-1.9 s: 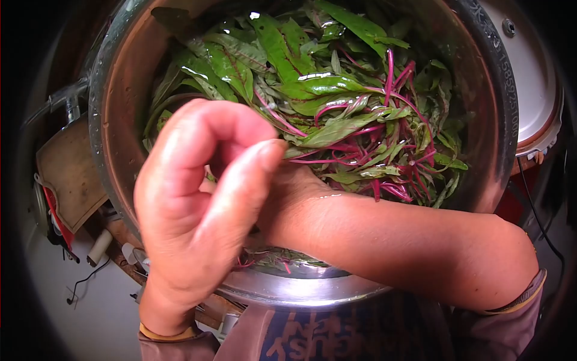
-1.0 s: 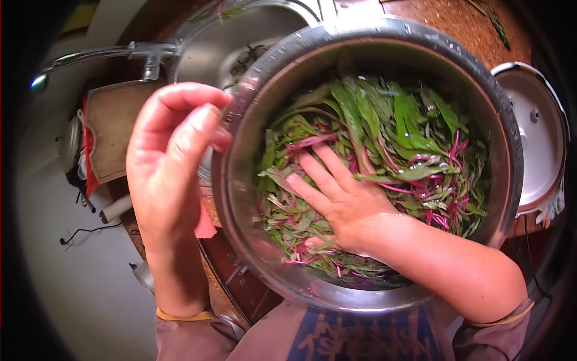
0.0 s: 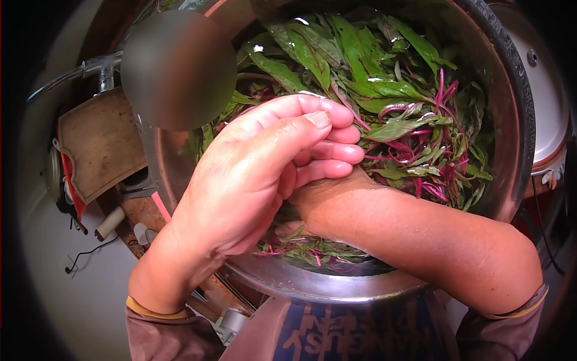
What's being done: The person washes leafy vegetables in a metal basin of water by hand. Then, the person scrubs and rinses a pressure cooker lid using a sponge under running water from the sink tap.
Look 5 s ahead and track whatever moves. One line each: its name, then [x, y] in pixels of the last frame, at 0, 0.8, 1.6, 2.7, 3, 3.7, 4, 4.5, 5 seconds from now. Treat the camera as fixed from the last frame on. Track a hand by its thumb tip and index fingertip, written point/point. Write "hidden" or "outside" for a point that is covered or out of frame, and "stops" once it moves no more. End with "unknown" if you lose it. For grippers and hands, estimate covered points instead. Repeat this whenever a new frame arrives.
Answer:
large metal basin: [343, 126] [343, 126] [343, 126] [343, 126] [343, 126] [343, 126] [351, 180] [362, 152] [365, 147]
leafy greens with purple stems: [365, 135] [380, 132] [366, 118] [317, 175] [290, 200] [327, 188] [342, 189] [360, 159] [360, 154]
chrome faucet lever: [106, 79] [106, 79] [106, 79] [99, 85] [96, 87] [103, 84] stops
left hand: [317, 108]/[344, 115] [330, 89]/[362, 98] [242, 76]/[369, 112] [113, 85]/[106, 71] [118, 102]/[114, 93] [59, 68]/[71, 54] unknown
right hand: [297, 212]/[280, 182] [286, 226]/[275, 183] [288, 240]/[266, 168] [285, 231]/[254, 173] [372, 196]/[392, 140] [392, 188]/[405, 134] [289, 250]/[283, 232] [281, 248]/[284, 234] [280, 257]/[284, 237]

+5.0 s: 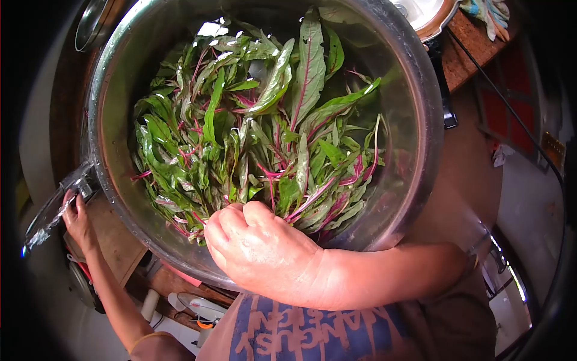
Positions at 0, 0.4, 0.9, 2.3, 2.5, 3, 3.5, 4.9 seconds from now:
large metal basin: [266, 126] [267, 119] [269, 120] [281, 114] [281, 116] [287, 116] [280, 110] [246, 145]
leafy greens with purple stems: [259, 135] [269, 136] [272, 161] [251, 161] [252, 163] [258, 163] [254, 163] [217, 197]
left hand: [75, 197]/[70, 189] [215, 183]/[218, 134] [232, 172]/[219, 151] [237, 200]/[203, 192] [237, 200]/[203, 191] [237, 198]/[204, 191] [239, 198]/[205, 190] [189, 227]/[140, 202]
right hand: [237, 254]/[235, 236] [237, 281]/[237, 266] [239, 299]/[231, 276] [279, 224]/[267, 186] [281, 219]/[263, 176] [278, 213]/[262, 176] [279, 215]/[262, 176] [284, 228]/[271, 154]

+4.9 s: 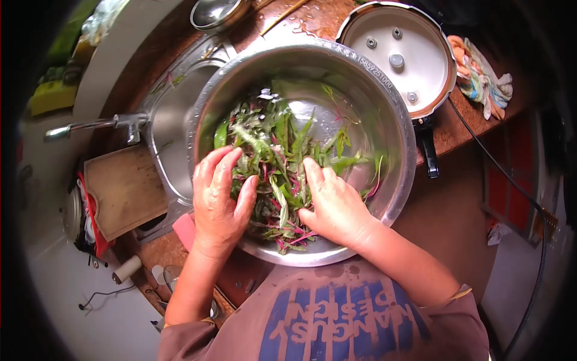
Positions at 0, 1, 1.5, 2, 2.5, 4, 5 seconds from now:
large metal basin: [302, 152] [298, 156] [298, 156] [298, 156] [298, 156] [298, 156] [302, 164]
leafy greens with purple stems: [278, 171] [287, 130] [294, 148] [290, 158] [290, 159] [291, 152] [292, 151]
left hand: [253, 182]/[238, 149] [256, 139]/[278, 124] [273, 148]/[223, 124] [253, 157]/[245, 141] [236, 173]/[210, 155] [310, 184]/[292, 139] [293, 208]/[270, 191]
right hand: [307, 211]/[314, 162] [292, 208]/[269, 179] [319, 205]/[298, 160] [308, 152]/[318, 126] [333, 126]/[338, 113] [339, 135]/[334, 115] [329, 198]/[341, 191]

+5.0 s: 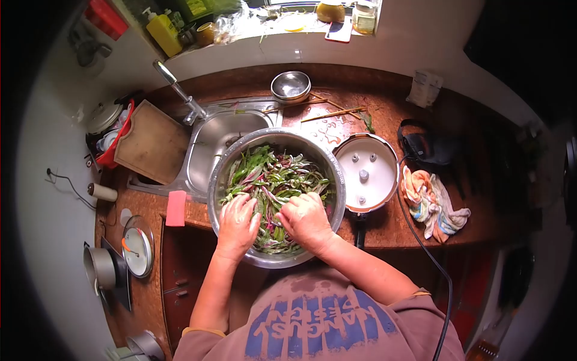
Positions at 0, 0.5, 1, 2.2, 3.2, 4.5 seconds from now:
large metal basin: [277, 198] [277, 198] [277, 197] [277, 197] [327, 192] [282, 196]
pressure cooker lid with black handle: [365, 174] [365, 174] [365, 172] [296, 154] [236, 203] [189, 139]
left hand: [259, 217]/[254, 200] [259, 229]/[253, 220] [257, 231]/[252, 225] [257, 229]/[252, 231] [255, 221]/[244, 201] [154, 134]/[150, 117]
right hand: [280, 216]/[287, 216] [362, 238]/[365, 235] [351, 221]/[366, 209] [341, 195]/[343, 176] [320, 204]/[316, 187] [215, 191]/[222, 172]

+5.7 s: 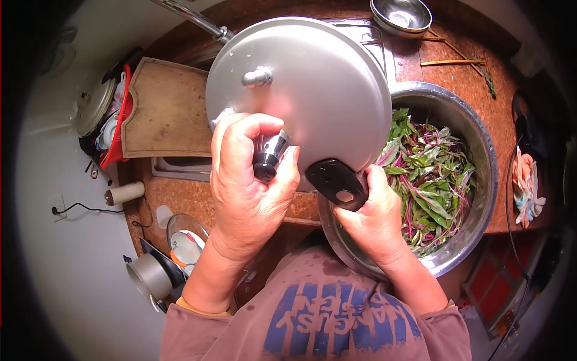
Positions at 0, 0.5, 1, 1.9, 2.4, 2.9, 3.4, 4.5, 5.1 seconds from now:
pressure cooker lid with black handle: [299, 104] [305, 101] [286, 119] [305, 99] [304, 105] [319, 106] [327, 105] stops
black-capped pressure weight valve: [269, 156] [240, 195] [251, 187] hidden hidden hidden hidden hidden hidden
pink sponge: hidden hidden hidden [242, 198] [228, 160] [240, 148] [254, 146] [300, 95] [310, 109]
left hand: [287, 149]/[271, 126] [263, 175]/[259, 126] [255, 187]/[283, 123] [252, 196]/[231, 178] [226, 144]/[226, 121] [312, 125]/[314, 116] [322, 115]/[329, 106] [292, 96]/[298, 90] [299, 126]/[312, 108]
right hand: [339, 197]/[356, 171] [341, 201]/[358, 173] [334, 213]/[347, 189] [319, 197]/[335, 175] [318, 199]/[333, 170] [323, 199]/[340, 172] [327, 198]/[341, 171] [330, 199]/[347, 177] [333, 199]/[348, 179]

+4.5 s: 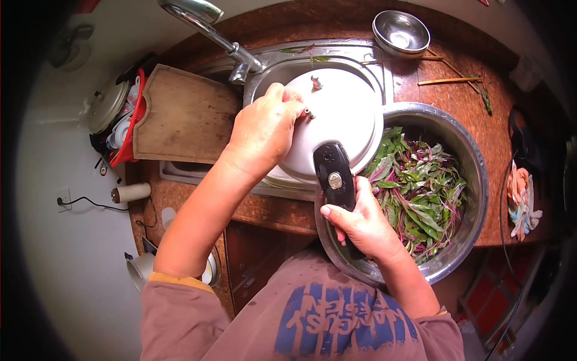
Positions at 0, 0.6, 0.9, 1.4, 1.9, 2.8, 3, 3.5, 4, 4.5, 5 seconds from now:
large metal basin: [404, 195] [404, 195] [404, 195] [404, 195] [415, 196] [465, 193] stops
pressure cooker lid with black handle: [326, 125] [328, 124] [327, 125] [338, 115] [336, 110] [354, 94] [355, 109] [351, 146] [354, 149] [355, 150] [349, 148]
pink sponge: [300, 116] [306, 129] [321, 149] [297, 215] [323, 242] [305, 200] [301, 191] [358, 179] [356, 169] [325, 147] [358, 136]
left hand: [294, 115]/[300, 109] [299, 142]/[311, 126] [302, 170]/[326, 149] [291, 198]/[293, 184] [348, 200]/[350, 182] [360, 168]/[360, 159] [285, 161]/[286, 158] [351, 191]/[359, 181] [357, 184]/[365, 176] [325, 159]/[330, 154] [400, 139]/[395, 136]
right hand: [324, 207]/[340, 189] [327, 207]/[342, 191] [327, 208]/[340, 186] [329, 206]/[346, 179] [328, 214]/[346, 189] [343, 186]/[360, 161] [344, 189]/[364, 172] [341, 208]/[357, 196] [351, 212]/[368, 195] [354, 216]/[369, 203] [355, 215]/[369, 203]

